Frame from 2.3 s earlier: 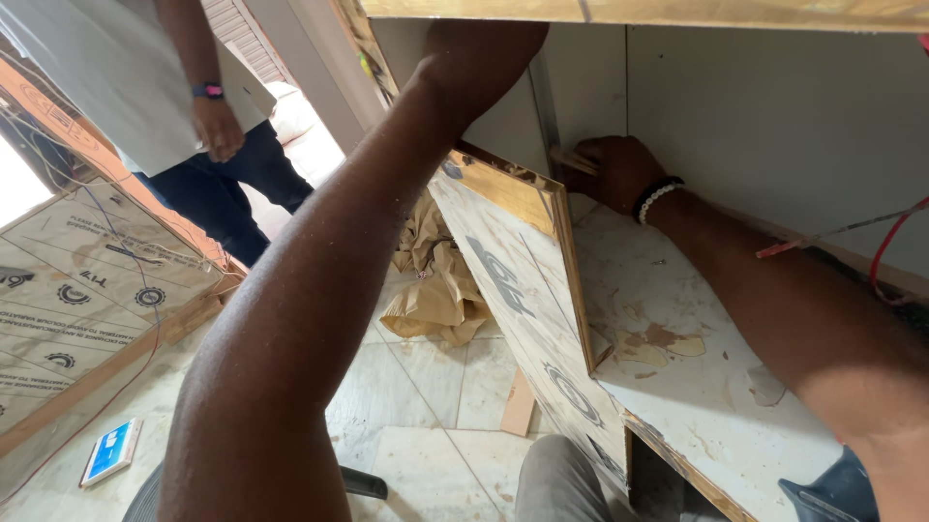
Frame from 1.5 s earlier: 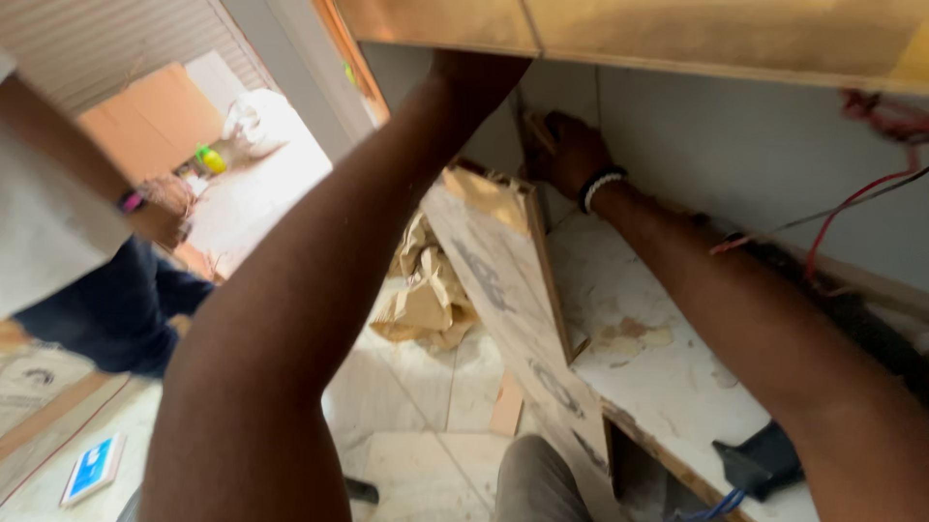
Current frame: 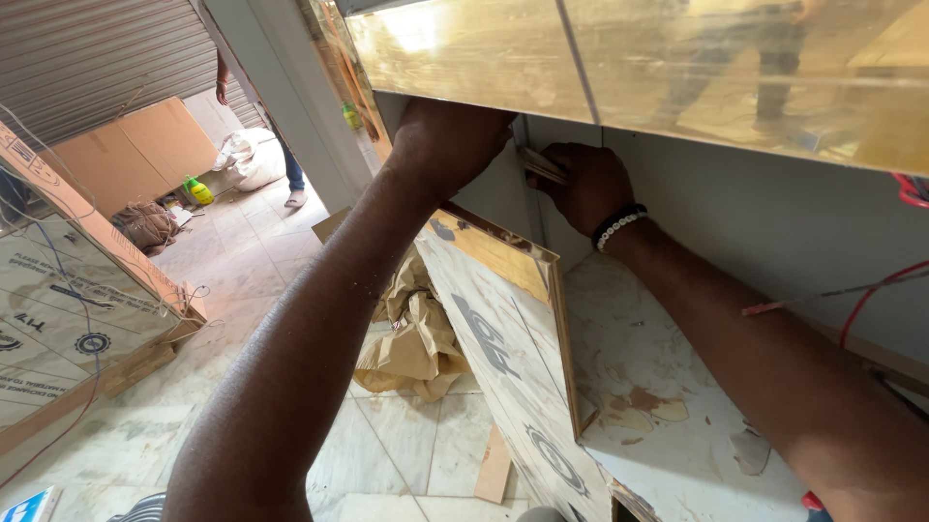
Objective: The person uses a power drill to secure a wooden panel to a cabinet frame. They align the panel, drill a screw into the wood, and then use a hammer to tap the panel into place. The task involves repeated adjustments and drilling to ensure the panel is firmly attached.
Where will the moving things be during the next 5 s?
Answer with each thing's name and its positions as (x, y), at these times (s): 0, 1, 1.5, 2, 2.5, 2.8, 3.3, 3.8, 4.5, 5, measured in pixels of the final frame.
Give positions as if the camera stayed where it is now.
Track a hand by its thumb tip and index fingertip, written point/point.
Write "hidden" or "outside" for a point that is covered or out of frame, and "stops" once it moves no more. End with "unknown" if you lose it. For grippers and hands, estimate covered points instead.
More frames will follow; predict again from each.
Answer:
small wooden block: (543, 164) (548, 142) (547, 144) (552, 146) (543, 150) (532, 151) (535, 141) (543, 137) (533, 135) hidden
long grey metal strip: (528, 188) (534, 183) (537, 186) (540, 192) (542, 191) (543, 208) (537, 199) (540, 199) (533, 194) hidden
left hand: (501, 124)/(502, 100) (511, 122)/(511, 88) (518, 110)/(510, 84) (518, 115)/(509, 92) (520, 121)/(511, 99) (515, 132)/(510, 104) (507, 114)/(510, 98) (512, 109)/(517, 87) (499, 122)/(503, 110) unknown
right hand: (528, 181)/(540, 165) (535, 171)/(545, 153) (541, 170)/(553, 153) (538, 169)/(555, 162) (543, 171)/(550, 155) (540, 173)/(546, 144) (543, 163)/(544, 137) (535, 157)/(547, 144) (531, 153)/(533, 131) unknown

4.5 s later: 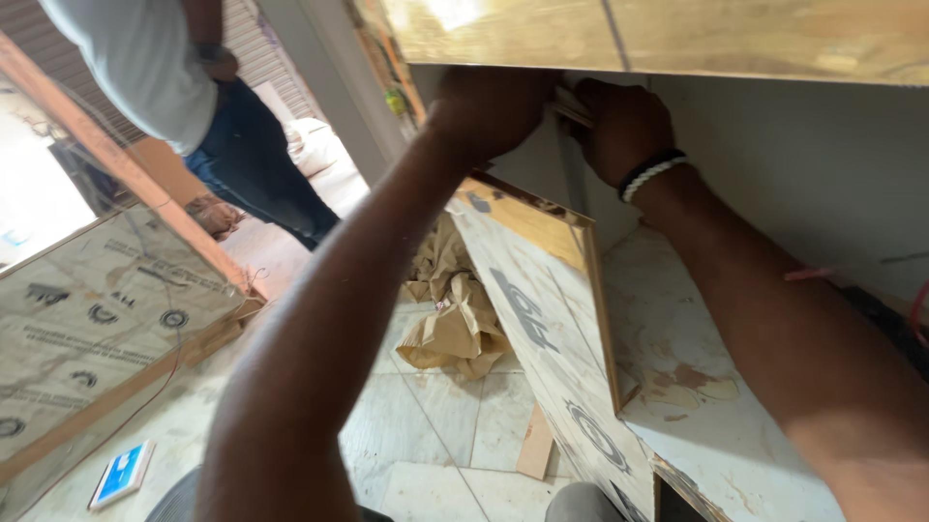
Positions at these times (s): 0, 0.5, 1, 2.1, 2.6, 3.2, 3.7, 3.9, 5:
small wooden block: (572, 106) hidden hidden (608, 97) (610, 98) (600, 102) (589, 106) (587, 106) (623, 118)
long grey metal strip: (572, 167) hidden hidden (584, 147) (600, 166) (597, 164) (591, 164) (592, 163) (592, 137)

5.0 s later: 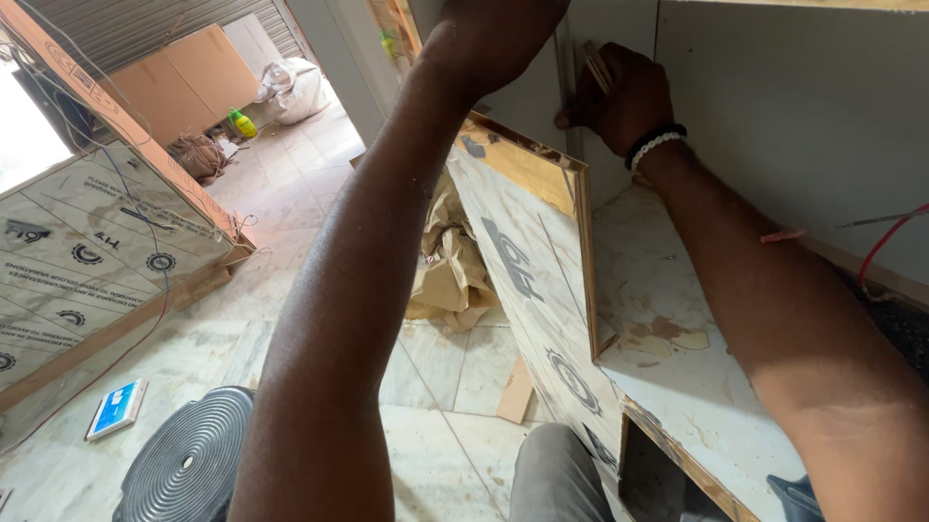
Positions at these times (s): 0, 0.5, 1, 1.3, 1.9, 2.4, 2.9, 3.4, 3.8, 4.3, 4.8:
long grey metal strip: (568, 87) (565, 82) hidden hidden hidden hidden (500, 81) stops
left hand: (537, 7)/(539, 1) (548, 22)/outside (538, 137)/(524, 164) (534, 111)/(503, 146) (538, 113)/(498, 147) (528, 113)/(502, 148) (520, 114)/(488, 154) (502, 120)/(485, 156) (510, 120)/(496, 155) (514, 118)/(497, 150) (551, 21)/(553, 78)
right hand: (558, 123)/(594, 97) (605, 23)/outside (560, 22)/(576, 14) outside outside outside outside (619, 22)/(628, 25) (583, 42)/(598, 74) (574, 19)/(581, 9) (571, 24)/(581, 19)

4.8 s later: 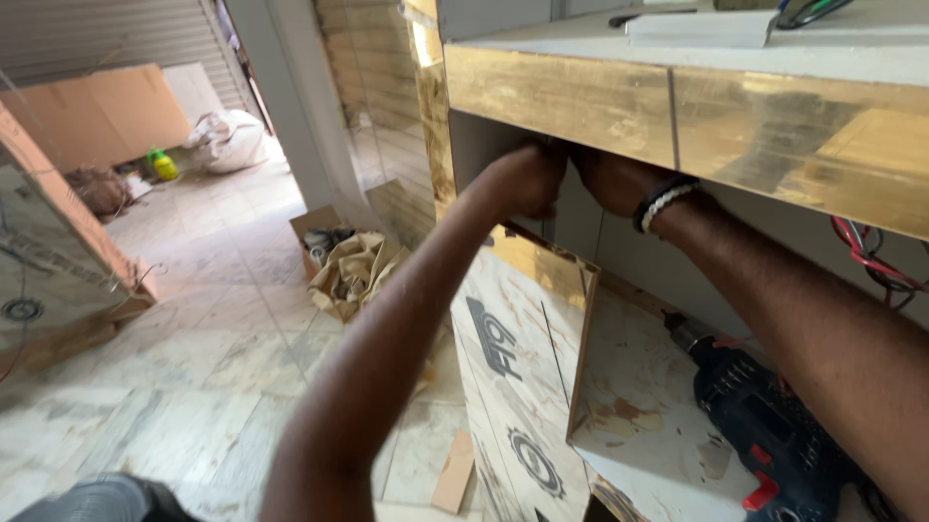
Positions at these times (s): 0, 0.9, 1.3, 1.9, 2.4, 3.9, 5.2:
small wooden block: hidden hidden hidden hidden (572, 177) (626, 235) hidden
left hand: (562, 143)/(555, 187) (599, 194)/(566, 202) (553, 222)/(523, 247) (542, 230)/(518, 250) (542, 229)/(523, 256) (553, 227)/(535, 253) (647, 380)/(632, 362)
right hand: (576, 148)/(581, 145) (595, 146)/(598, 137) (617, 162)/(612, 143) (622, 169)/(625, 143) (590, 196)/(581, 173) (644, 260)/(636, 236) (558, 293)/(575, 291)

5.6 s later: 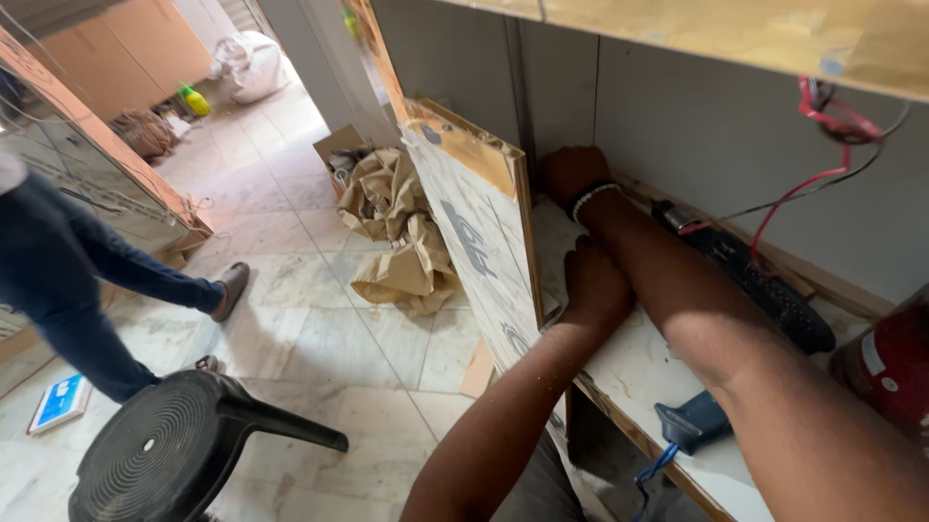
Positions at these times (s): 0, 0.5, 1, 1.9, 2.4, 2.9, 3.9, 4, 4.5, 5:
right hand: (543, 180)/(554, 185) (536, 185)/(552, 179) (535, 184)/(549, 178) (538, 183)/(553, 183) (553, 186)/(571, 189) (551, 180)/(565, 187) (539, 176)/(556, 180) (540, 167)/(554, 169) (535, 124)/(534, 134) (534, 157)/(545, 152)

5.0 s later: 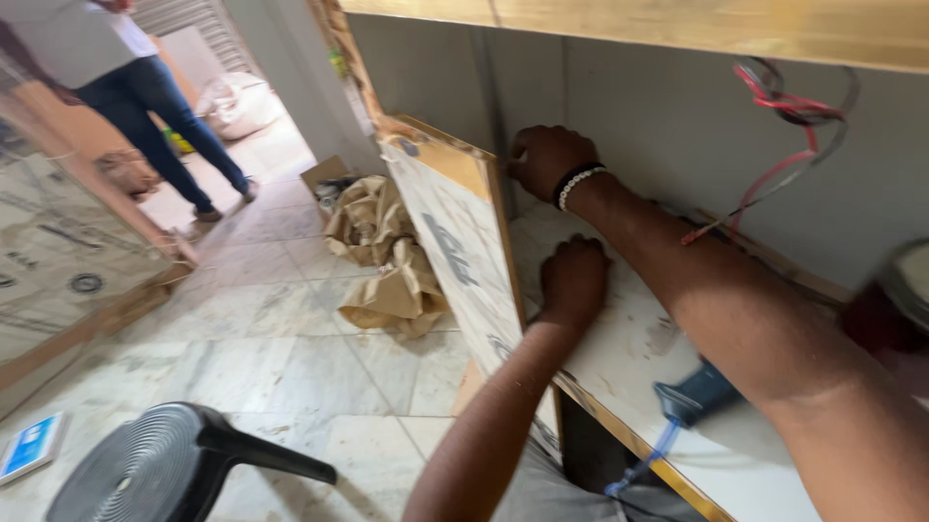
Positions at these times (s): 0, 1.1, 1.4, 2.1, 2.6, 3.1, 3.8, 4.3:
dark blue power drill: (704, 391) (732, 314) (726, 313) (755, 304) (751, 314) (753, 313) (751, 309) (745, 307)
left hand: (607, 261)/(594, 259) (620, 209)/(620, 204) (622, 204)/(621, 210) (597, 182)/(618, 193) (595, 194)/(597, 190) (600, 202)/(612, 209) (607, 201)/(621, 211) (605, 201)/(620, 211)
right hand: (510, 168)/(520, 163) (772, 382)/(740, 399) (766, 356)/(724, 362) (792, 359)/(751, 348) (801, 360)/(753, 355) (804, 361)/(767, 363) (801, 356)/(766, 360) (789, 362)/(752, 351)

